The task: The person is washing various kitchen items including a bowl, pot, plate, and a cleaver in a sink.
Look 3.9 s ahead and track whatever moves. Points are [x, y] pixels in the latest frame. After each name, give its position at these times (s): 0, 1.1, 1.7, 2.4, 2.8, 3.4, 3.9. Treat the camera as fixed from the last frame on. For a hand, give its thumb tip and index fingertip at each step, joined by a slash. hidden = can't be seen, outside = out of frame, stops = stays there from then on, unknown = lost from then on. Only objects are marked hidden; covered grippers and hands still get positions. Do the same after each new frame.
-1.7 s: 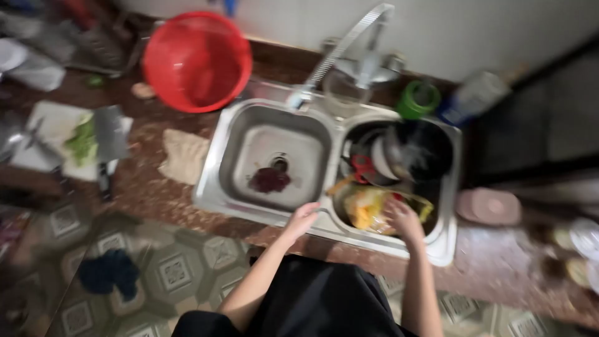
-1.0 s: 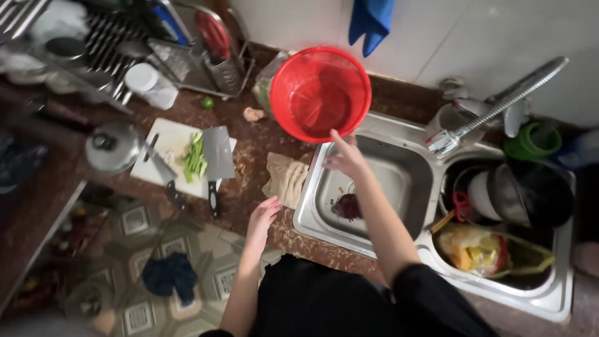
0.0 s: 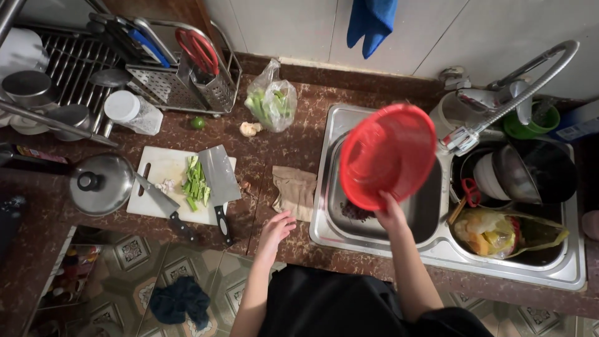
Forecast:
red plastic basin: [387, 156] [404, 181] [405, 188] stops
cleaver with black handle: [220, 185] [224, 180] [337, 184] [391, 198] [385, 192] [385, 187] [385, 187]
left hand: [284, 219]/[290, 212] [235, 217]/[221, 218] [316, 223]/[313, 214] [378, 225]/[365, 203] [362, 230]/[354, 210] [357, 220]/[350, 202] [206, 224]/[183, 228]
right hand: [382, 192]/[381, 188] [407, 212]/[403, 212] [426, 223]/[427, 215] [505, 256]/[500, 240] [498, 246]/[494, 233] [483, 240]/[478, 229] [449, 211]/[445, 201]

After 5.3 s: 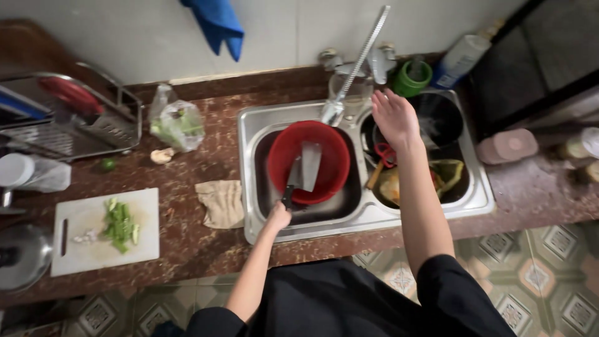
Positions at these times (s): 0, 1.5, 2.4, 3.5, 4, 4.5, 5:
cleaver with black handle: [308, 169] [304, 171] [300, 171] [313, 159] [313, 162] [318, 158] [313, 164]
pointed knife with black handle: [293, 180] [285, 166] [285, 166] hidden hidden hidden hidden
dark red scrubbing cloth: hidden hidden [365, 132] [364, 104] [350, 99] [356, 95] [386, 81]
left hand: [288, 209]/[280, 201] [285, 200]/[279, 203] [277, 198]/[272, 191] [290, 178]/[280, 184] [287, 184]/[279, 177] [292, 175]/[284, 171] [293, 185]/[281, 188]
right hand: [395, 96]/[386, 88] [290, 218]/[288, 206] [379, 112]/[354, 117] [356, 92]/[346, 93] [345, 87]/[339, 89] [349, 81]/[346, 82] [381, 76]/[387, 53]

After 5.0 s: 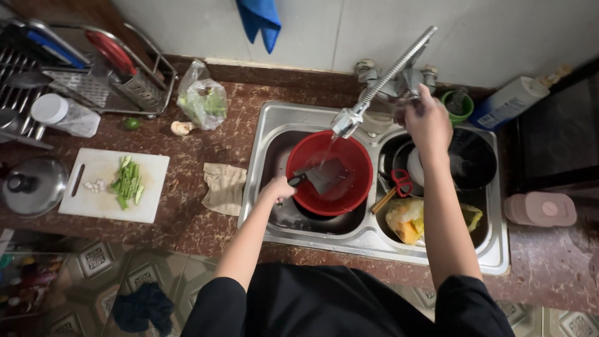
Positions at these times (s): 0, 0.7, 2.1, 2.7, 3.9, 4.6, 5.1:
cleaver with black handle: [320, 176] [317, 186] [307, 199] [307, 199] [307, 199] [321, 188] [320, 189]
pointed knife with black handle: hidden hidden [307, 184] [302, 195] [330, 195] [467, 163] [465, 168]
dark red scrubbing cloth: [408, 112] [367, 164] [310, 187] [316, 177] [344, 205] [479, 171] [473, 179]
left hand: [296, 191]/[284, 191] [282, 205]/[284, 188] [297, 221]/[288, 221] [294, 225]/[285, 227] [310, 237]/[305, 234] [297, 209]/[286, 190] [285, 208]/[277, 193]
right hand: [406, 106]/[418, 84] [379, 151]/[380, 140] [304, 189]/[310, 180] [308, 176]/[309, 174] [348, 187]/[336, 180] [465, 177]/[492, 172] [463, 186]/[481, 174]

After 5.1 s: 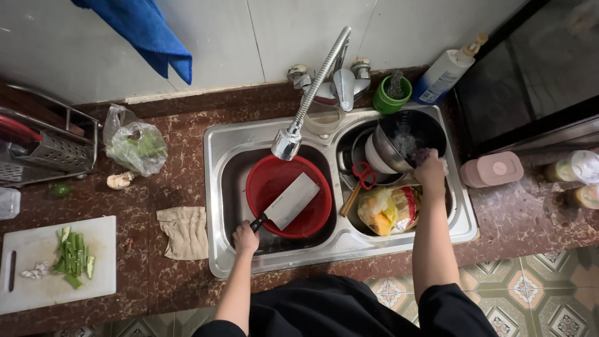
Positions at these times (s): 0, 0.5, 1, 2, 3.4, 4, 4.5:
cleaver with black handle: [287, 204] [286, 208] [279, 214] [271, 209] [284, 199] [266, 211] [269, 224]
pointed knife with black handle: [415, 150] [413, 156] [414, 164] [412, 146] [402, 147] stops
dark red scrubbing cloth: [424, 157] [421, 161] [431, 175] [429, 166] [310, 193] [279, 210] [333, 165]
left hand: [258, 233]/[246, 220] [260, 235]/[251, 224] [257, 242]/[252, 232] [248, 247]/[240, 236] [267, 241]/[257, 231] [248, 260]/[239, 255] [249, 268]/[240, 259]
right hand: [417, 167]/[430, 151] [401, 168]/[433, 157] [429, 166]/[426, 163] [427, 182]/[430, 160] [311, 192]/[305, 197] [264, 219]/[270, 214] [327, 159]/[335, 150]

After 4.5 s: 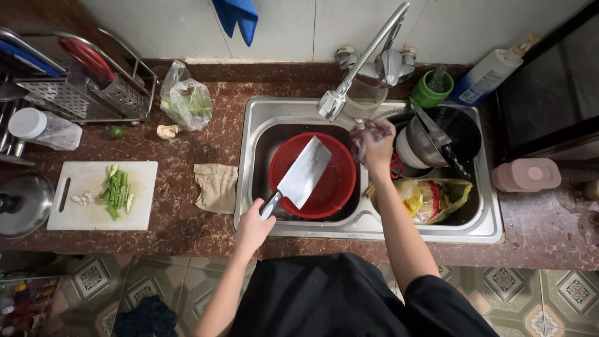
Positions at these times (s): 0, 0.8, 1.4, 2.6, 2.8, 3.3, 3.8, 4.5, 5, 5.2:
red plastic basin: [313, 176] [313, 176] [313, 176] [313, 176] [313, 176] [308, 174] [329, 158] [351, 154] [360, 147] [344, 151]
cleaver with black handle: [301, 176] [307, 174] [323, 176] [300, 183] [290, 182] [247, 183] [256, 182] [270, 171] stops
dark red scrubbing cloth: [369, 138] [356, 146] [311, 190] [321, 140] [339, 146] [330, 196] [349, 183] [360, 185] [367, 185] [357, 188]
left hand: [273, 217]/[267, 208] [279, 218]/[273, 211] [313, 228]/[308, 231] [302, 232]/[295, 237] [292, 236]/[285, 244] [259, 227]/[253, 237] [263, 223]/[258, 228] [278, 199]/[273, 208] [280, 205]/[265, 192] [287, 179]/[277, 179]
right hand: [364, 130]/[373, 124] [358, 132]/[354, 128] [330, 173]/[315, 177] [313, 148]/[311, 134] [329, 139]/[329, 138] [328, 194]/[330, 191] [342, 181]/[346, 177] [351, 188]/[352, 179] [360, 187]/[363, 174] [348, 190]/[347, 179]

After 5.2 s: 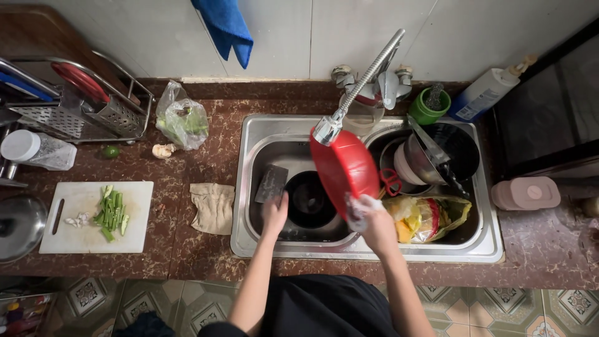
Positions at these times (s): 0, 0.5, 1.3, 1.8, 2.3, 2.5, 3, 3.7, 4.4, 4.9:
red plastic basin: [344, 173] [283, 188] [288, 189] [263, 176] [283, 182] [280, 185] [277, 181] [265, 186] [245, 155] [291, 173]
dark red scrubbing cloth: [358, 212] [321, 213] [281, 162] [325, 174] [311, 180] [329, 168] [292, 169] [310, 151] [317, 172] hidden
left hand: [288, 198]/[277, 197] [276, 183]/[275, 176] [269, 189]/[275, 183] [212, 192]/[224, 173] [242, 194]/[253, 183] [234, 200]/[246, 187] [250, 202]/[258, 208] [223, 195]/[230, 196] [171, 174]/[191, 164] [236, 166]/[249, 160]
right hand: [350, 213]/[348, 203] [318, 217]/[316, 211] [264, 172]/[267, 160] [319, 168]/[318, 162] [300, 177]/[295, 175] [320, 170]/[320, 160] [271, 175]/[278, 162] [314, 142]/[304, 138] [328, 152]/[314, 147] [340, 172]/[324, 164]

